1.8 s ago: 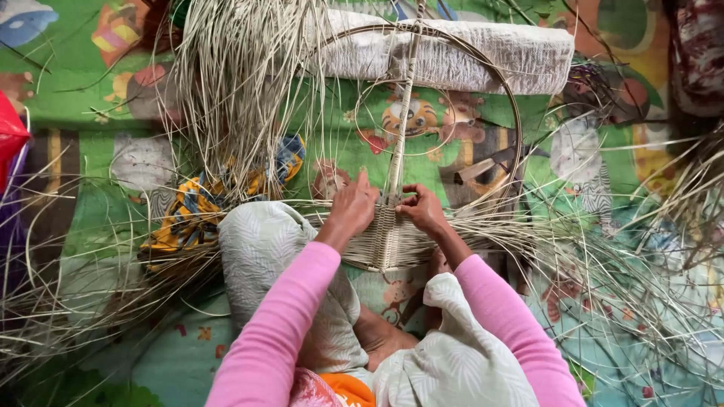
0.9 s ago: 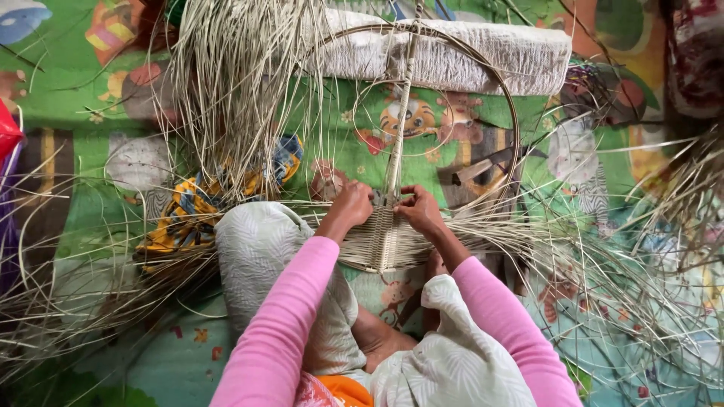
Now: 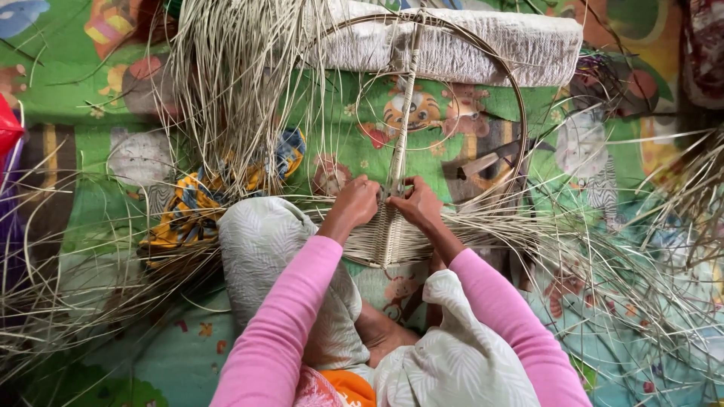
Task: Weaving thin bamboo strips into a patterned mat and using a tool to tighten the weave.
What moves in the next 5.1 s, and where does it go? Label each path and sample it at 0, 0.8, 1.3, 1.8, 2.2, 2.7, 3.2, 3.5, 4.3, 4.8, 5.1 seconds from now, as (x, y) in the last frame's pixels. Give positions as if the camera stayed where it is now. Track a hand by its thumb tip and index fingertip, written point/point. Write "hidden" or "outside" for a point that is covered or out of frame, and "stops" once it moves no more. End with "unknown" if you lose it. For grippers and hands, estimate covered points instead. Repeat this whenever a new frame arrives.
thin bamboo strip: hidden hidden hidden (298, 152) (305, 151) (382, 210) (409, 207) (430, 190) (432, 196) (465, 193) (488, 193)
left hand: (369, 199)/(372, 202) (383, 198)/(380, 183) (385, 205)/(385, 191) (307, 169)/(309, 164) (305, 159)/(311, 156) (383, 229)/(385, 231) (374, 215)/(380, 214) (351, 203)/(354, 200) (422, 204)/(425, 196) (449, 215)/(451, 213) (452, 234)/(454, 234)
right hand: (388, 198)/(404, 185) (395, 205)/(396, 183) (400, 213)/(406, 198) (411, 202)/(421, 190) (412, 203)/(420, 194) (385, 206)/(384, 200) (451, 202)/(442, 206) (603, 191)/(564, 164) (425, 199)/(424, 192) (461, 191)/(460, 185) (493, 185)/(491, 181)

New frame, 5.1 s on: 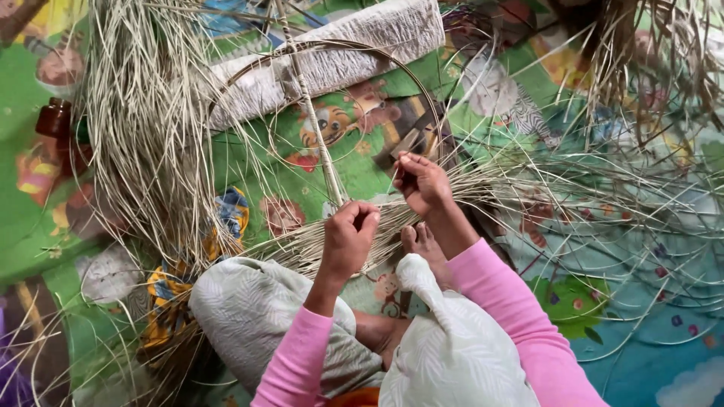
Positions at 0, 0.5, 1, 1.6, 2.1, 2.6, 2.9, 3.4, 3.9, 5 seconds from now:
curved knife with wooden handle: (416, 133) (416, 133) (416, 133) (416, 133) (416, 133) (416, 133) (416, 133) (416, 133) (416, 133) (414, 150)
thin bamboo strip: (398, 165) (383, 179) (397, 169) (374, 196) (409, 166) (366, 196) (371, 198) (382, 189) (389, 184) (361, 161)
left hand: (378, 217)/(380, 215) (354, 203)/(354, 203) (344, 215)/(346, 214) (356, 210)/(358, 210) (344, 216)/(347, 217) (355, 204)/(356, 207) (362, 209)/(364, 209) (371, 228)/(373, 229) (366, 248)/(367, 249) (349, 209)/(351, 205)
right hand: (405, 156)/(403, 153) (377, 183)/(380, 178) (401, 167)/(403, 167) (385, 180)/(383, 184) (419, 158)/(416, 163) (367, 191)/(363, 188) (371, 191)/(369, 192) (386, 183)/(384, 182) (396, 173)/(394, 170) (394, 151)/(401, 138)

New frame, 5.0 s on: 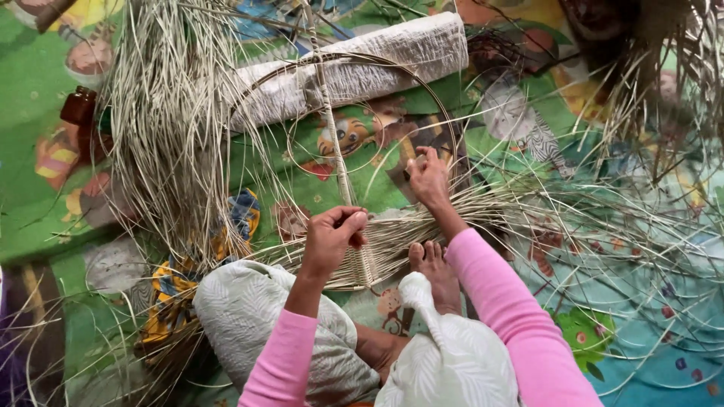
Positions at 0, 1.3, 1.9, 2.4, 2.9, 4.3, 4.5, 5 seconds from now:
curved knife with wooden handle: (428, 162) (428, 236) (406, 236) (381, 237) (410, 219) (377, 241) (389, 224) (435, 204)
thin bamboo strip: (379, 170) (362, 174) (390, 197) (375, 231) (394, 227) (373, 240) (380, 233) (397, 214)
left hand: (363, 216)/(365, 212) (342, 216)/(342, 213) (368, 226)/(368, 224) (379, 237)/(377, 246) (383, 248)/(381, 249) (370, 252)/(371, 254) (367, 257)/(369, 260) (318, 281)/(321, 277)
right hand: (409, 162)/(417, 150) (442, 222)/(425, 227) (406, 226)/(399, 228) (373, 227)/(375, 222) (391, 203)/(400, 209) (362, 227)/(368, 230) (371, 205)/(377, 208) (413, 171)/(423, 185)

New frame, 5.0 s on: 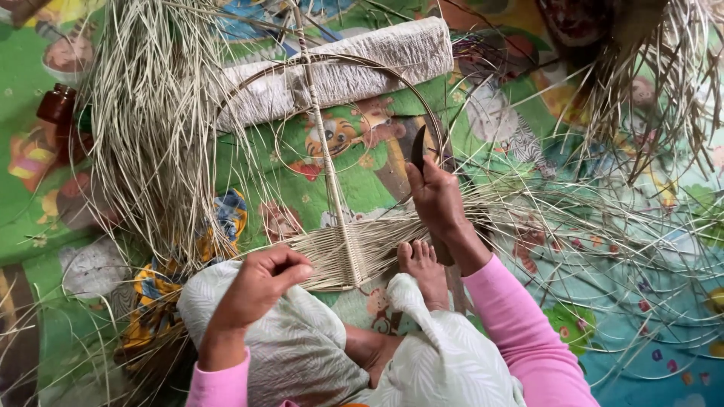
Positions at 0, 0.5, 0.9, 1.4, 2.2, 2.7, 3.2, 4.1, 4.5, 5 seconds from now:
curved knife with wooden handle: (430, 194) (431, 197) (445, 181) (427, 253) (415, 265) (426, 260) (441, 250) (462, 226) (462, 224) (416, 247)
thin bamboo strip: (390, 209) (402, 210) (408, 193) (373, 214) (375, 227) (384, 225) (397, 226) (372, 249) (343, 229) (387, 208)
left hand: (311, 275)/(314, 270) (390, 237)/(392, 246) (359, 228)/(366, 229) (353, 219)/(359, 224) (372, 229)/(372, 233) (372, 243)/(373, 250) (366, 273)/(365, 278) (281, 308)/(282, 314) (225, 267)/(225, 272) (382, 216)/(383, 217)
right hand: (406, 167)/(415, 181) (409, 164)/(410, 186) (445, 149)/(433, 163) (408, 225)/(382, 213) (390, 246)/(381, 222) (402, 238)/(392, 218) (427, 226)/(415, 206) (454, 199)/(443, 188) (453, 189)/(445, 180) (396, 215)/(389, 203)

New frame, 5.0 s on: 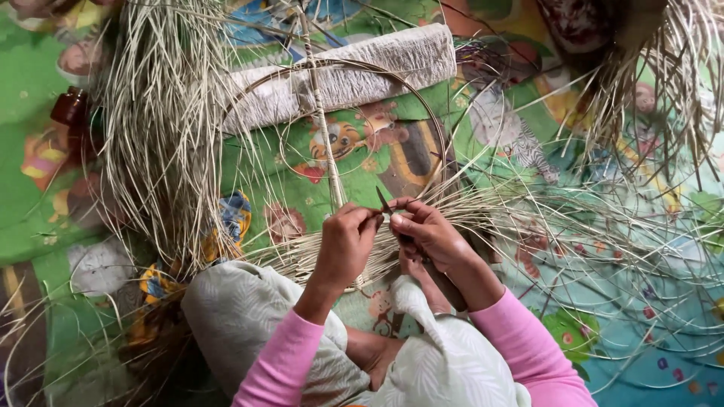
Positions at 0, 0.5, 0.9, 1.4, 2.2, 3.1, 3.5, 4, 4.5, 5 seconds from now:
curved knife with wooden handle: (416, 249) (437, 230) (468, 213) (495, 204) (405, 254) (405, 244) (427, 223) (444, 209) (458, 176) (400, 166)
thin bamboo strip: (387, 210) (397, 208) (400, 221) (394, 224) (362, 225) (364, 226) (370, 235) (358, 250) (315, 258) (254, 285)
left hand: (382, 218)/(383, 220) (371, 241)/(372, 245) (337, 276)/(340, 279) (294, 296)/(299, 298) (351, 231)/(353, 234) (359, 249)/(360, 263) (324, 290)/(329, 293) (287, 321)/(294, 325) (207, 341)/(217, 319) (252, 303)/(258, 291)
right hand: (396, 218)/(389, 206) (422, 197)/(417, 190) (457, 183)/(448, 177) (488, 170)/(482, 164) (379, 230)/(371, 221) (382, 219)/(379, 221) (409, 193)/(392, 197) (431, 177)/(415, 180) (461, 133)/(451, 141) (409, 154)/(412, 147)

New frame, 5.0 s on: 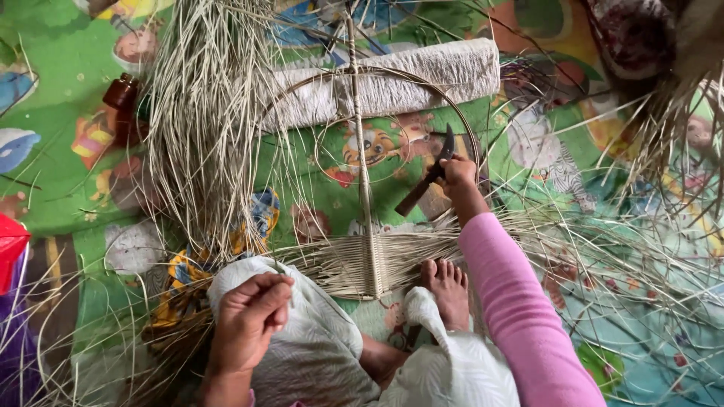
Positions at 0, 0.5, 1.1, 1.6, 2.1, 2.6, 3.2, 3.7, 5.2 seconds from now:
curved knife with wooden handle: (433, 173) (426, 158) stops
thin bamboo strip: (285, 277) (376, 207) (371, 223) (367, 227) (345, 236) (332, 236) (298, 258) (396, 216) (420, 223)
left hand: (282, 294)/(289, 284) (357, 236)/(363, 234) (363, 221)/(363, 216) (361, 214)/(366, 218) (316, 189)/(323, 192) (301, 171)/(303, 179) (196, 144)/(198, 149) (399, 204)/(404, 203) (417, 233)/(422, 237)
right hand: (444, 161)/(447, 155) (396, 164)/(392, 169) (371, 231)/(371, 229) (376, 247)/(374, 249) (371, 290)/(369, 294) (374, 309)/(369, 311) (412, 327)/(394, 331) (391, 247)/(393, 250) (425, 213)/(422, 213)

